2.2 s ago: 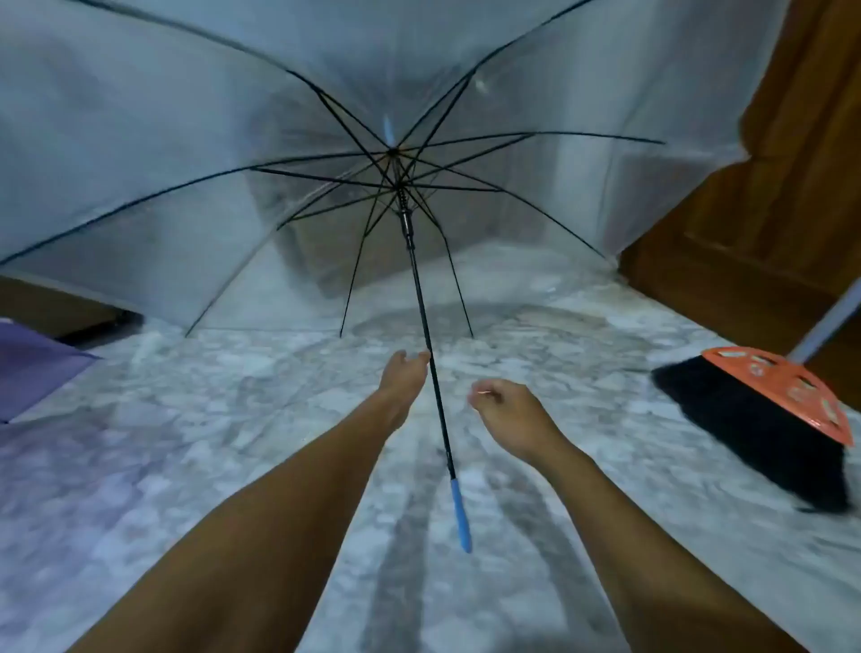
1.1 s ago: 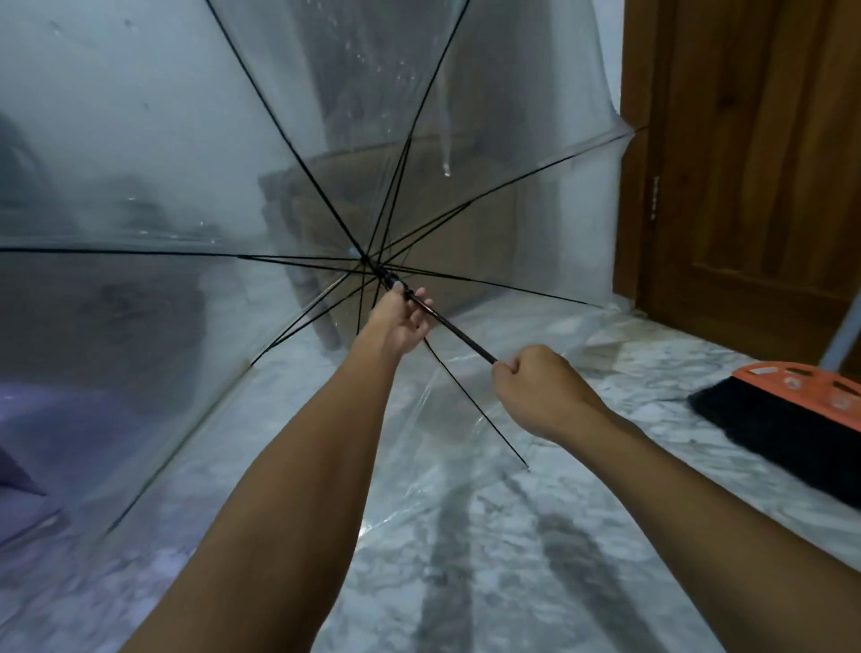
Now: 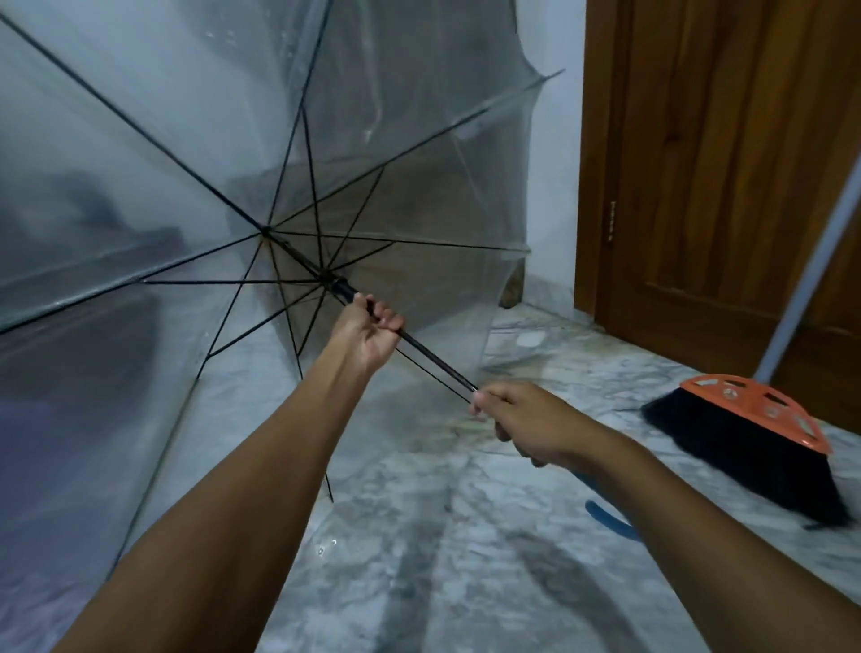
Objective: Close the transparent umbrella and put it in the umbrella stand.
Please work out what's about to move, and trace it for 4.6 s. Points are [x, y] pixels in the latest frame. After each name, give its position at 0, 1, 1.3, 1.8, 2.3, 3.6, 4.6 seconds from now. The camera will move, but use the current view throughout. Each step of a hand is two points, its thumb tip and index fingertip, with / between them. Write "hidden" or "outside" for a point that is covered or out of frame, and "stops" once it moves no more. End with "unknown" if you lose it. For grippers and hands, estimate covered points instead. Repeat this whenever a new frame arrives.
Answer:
transparent umbrella with blue handle: [330, 280] [345, 220] [420, 220] [423, 232] [432, 260] outside hidden
left hand: [368, 300]/[374, 306] [409, 276]/[424, 291] [465, 286]/[480, 303] [462, 284]/[481, 296] [475, 356]/[462, 378] outside unknown
right hand: [477, 391]/[470, 420] [459, 341]/[463, 381] [477, 322]/[467, 348] [472, 314]/[469, 343] [507, 324]/[517, 365] outside unknown

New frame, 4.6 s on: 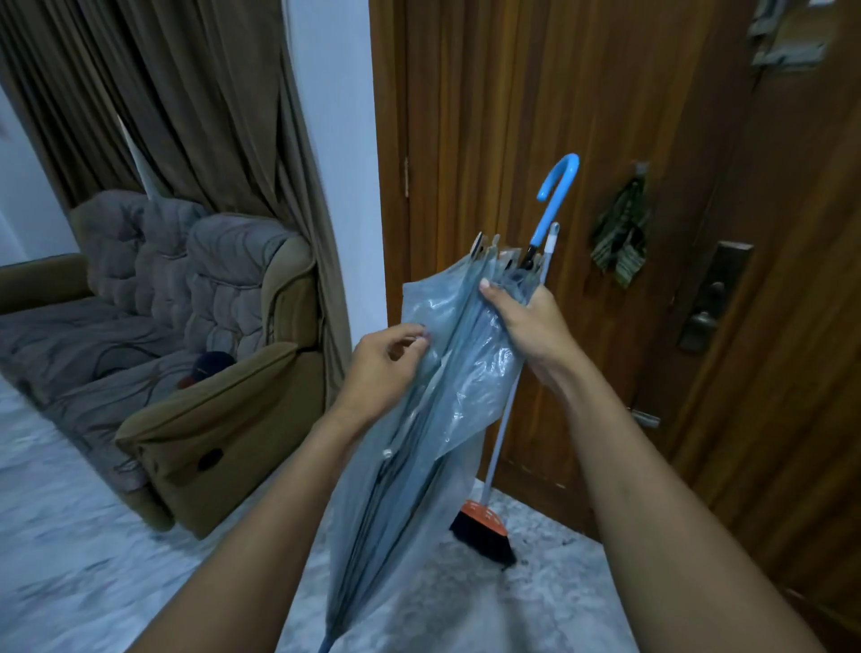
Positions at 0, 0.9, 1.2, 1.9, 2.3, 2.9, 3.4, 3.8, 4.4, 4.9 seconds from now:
transparent umbrella with blue handle: [430, 411] [403, 415] [388, 431] [390, 413] [378, 416] [373, 417] [372, 416] [378, 410] [361, 411] [377, 411]
left hand: [426, 337]/[433, 332] [410, 354]/[400, 317] [399, 342]/[379, 308] [382, 327]/[357, 300] [378, 331]/[346, 309] [367, 344]/[355, 317] [358, 336]/[330, 310] [368, 338]/[355, 328] [374, 366]/[366, 328] [377, 362]/[379, 331]
right hand: [478, 281]/[475, 278] [439, 280]/[492, 251] [395, 360]/[399, 354] [418, 350]/[409, 343] [378, 366]/[380, 368] [401, 348]/[408, 359] [404, 342]/[431, 373] [386, 345]/[380, 365] [398, 347]/[388, 360] [402, 341]/[404, 355]

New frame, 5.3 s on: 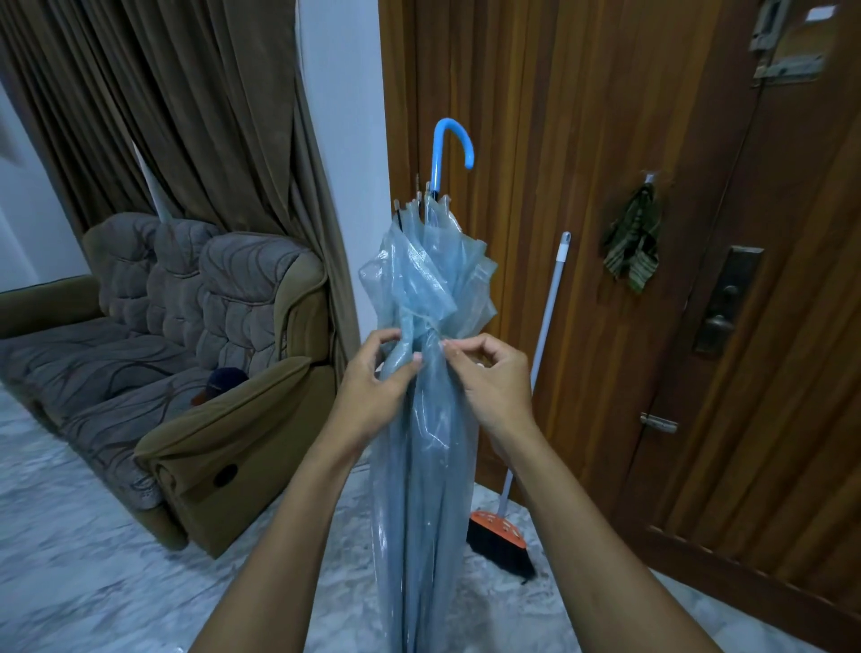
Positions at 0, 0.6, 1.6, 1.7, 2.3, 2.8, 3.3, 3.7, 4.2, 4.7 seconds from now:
transparent umbrella with blue handle: [428, 404] [407, 395] [436, 394] [438, 398] [450, 409] [446, 422] [442, 427] [433, 422] [437, 434] [426, 422]
left hand: [424, 354]/[413, 334] [423, 372]/[405, 327] [399, 296]/[373, 268] [391, 287]/[388, 281] [421, 330]/[407, 309] [408, 331]/[403, 328] [381, 275]/[369, 263] [415, 308]/[411, 319] [442, 325]/[411, 314] [420, 305]/[392, 299]
right hand: [445, 346]/[445, 349] [436, 344]/[424, 346] [452, 330]/[443, 333] [452, 335]/[444, 338] [468, 352]/[464, 362] [457, 362]/[457, 374] [450, 373]/[452, 385] [446, 365]/[450, 379] [454, 372]/[460, 388] [442, 367]/[447, 385]

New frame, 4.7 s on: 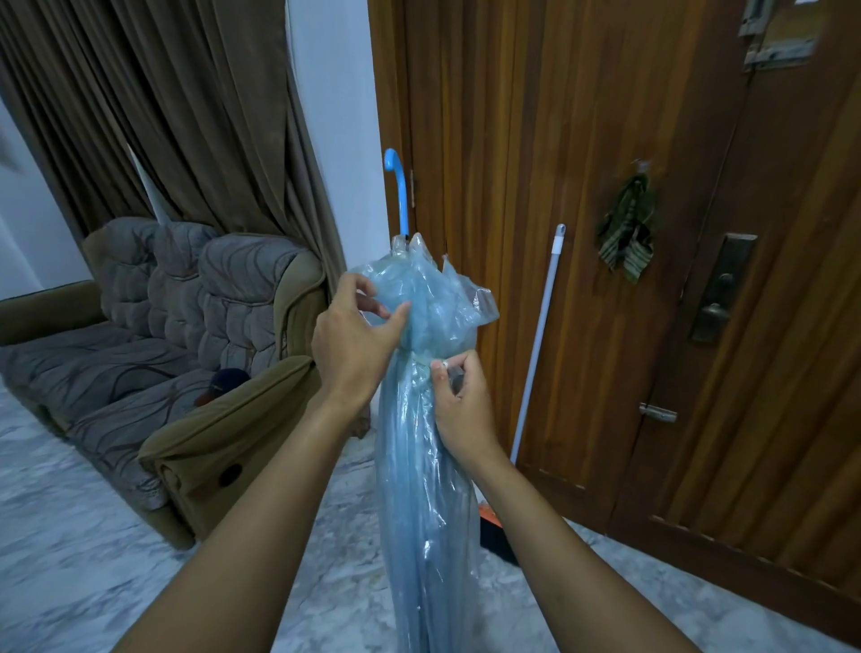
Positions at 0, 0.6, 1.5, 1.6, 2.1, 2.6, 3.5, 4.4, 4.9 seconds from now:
transparent umbrella with blue handle: [417, 415] [412, 430] [413, 425] [409, 426] [389, 434] [414, 434] [390, 399] [383, 389] [378, 387]
left hand: [409, 300]/[381, 294] [455, 343]/[439, 306] [412, 317]/[379, 275] [426, 336]/[390, 288] [393, 294]/[395, 295] [406, 319]/[368, 277] [423, 389]/[391, 342] [394, 373]/[385, 344] [380, 366]/[385, 334]
right hand: [433, 360]/[438, 378] [421, 379]/[424, 390] [423, 372]/[431, 392] [420, 375]/[428, 391] [386, 393]/[400, 409] [426, 379]/[435, 397] [414, 336]/[399, 346] [398, 330]/[394, 341] [415, 329]/[399, 339]

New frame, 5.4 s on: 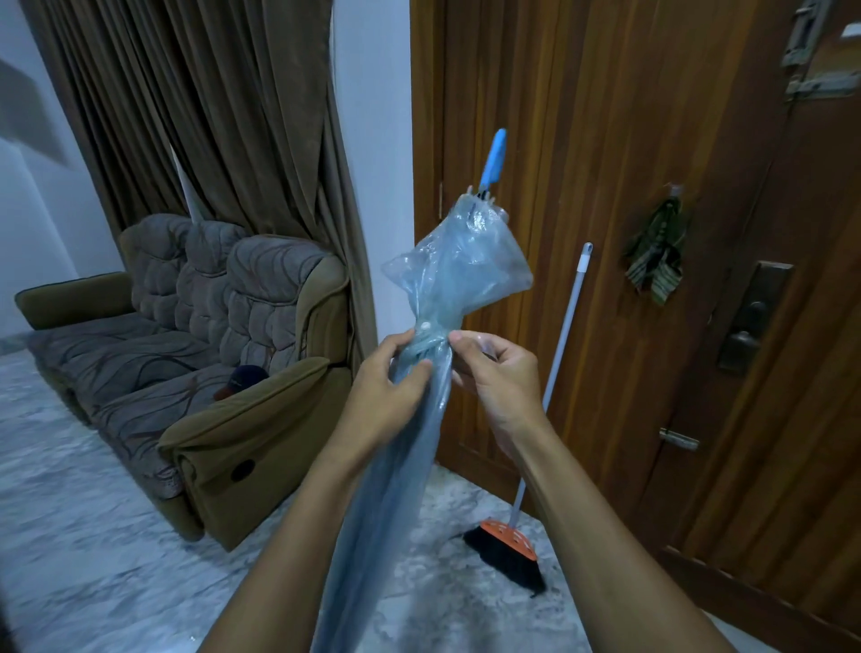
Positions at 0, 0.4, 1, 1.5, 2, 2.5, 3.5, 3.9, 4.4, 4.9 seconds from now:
transparent umbrella with blue handle: [417, 384] [419, 377] [424, 376] [413, 368] [433, 376] [434, 374] [425, 374] [430, 374] [431, 376] [429, 382]
left hand: [433, 357]/[424, 325] [441, 370]/[432, 332] [430, 370]/[409, 339] [439, 384]/[415, 338] [443, 394]/[449, 361] [452, 391]/[447, 351] [433, 363]/[417, 307] [423, 371]/[417, 324] [422, 374]/[421, 331] [425, 380]/[424, 332]
right hand: [452, 336]/[445, 337] [461, 336]/[446, 337] [442, 343]/[441, 345] [439, 348]/[429, 344] [450, 355]/[454, 358] [448, 350]/[457, 351] [449, 327]/[448, 322] [459, 326]/[451, 320] [456, 329]/[443, 332] [451, 341]/[439, 338]

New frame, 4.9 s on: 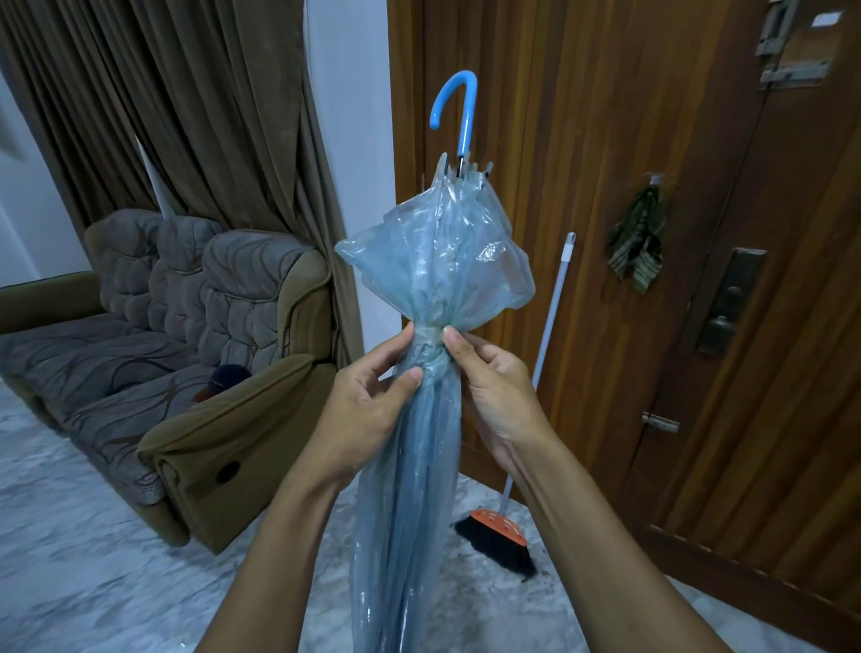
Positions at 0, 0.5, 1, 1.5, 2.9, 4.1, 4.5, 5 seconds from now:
transparent umbrella with blue handle: [425, 377] [497, 373] [749, 391] outside outside outside outside outside
left hand: [421, 375]/[418, 325] [475, 350]/[486, 326] [733, 290]/[717, 320] outside outside outside outside outside
right hand: [446, 334]/[433, 332] [490, 361]/[503, 330] [724, 393]/[756, 362] outside outside outside outside outside

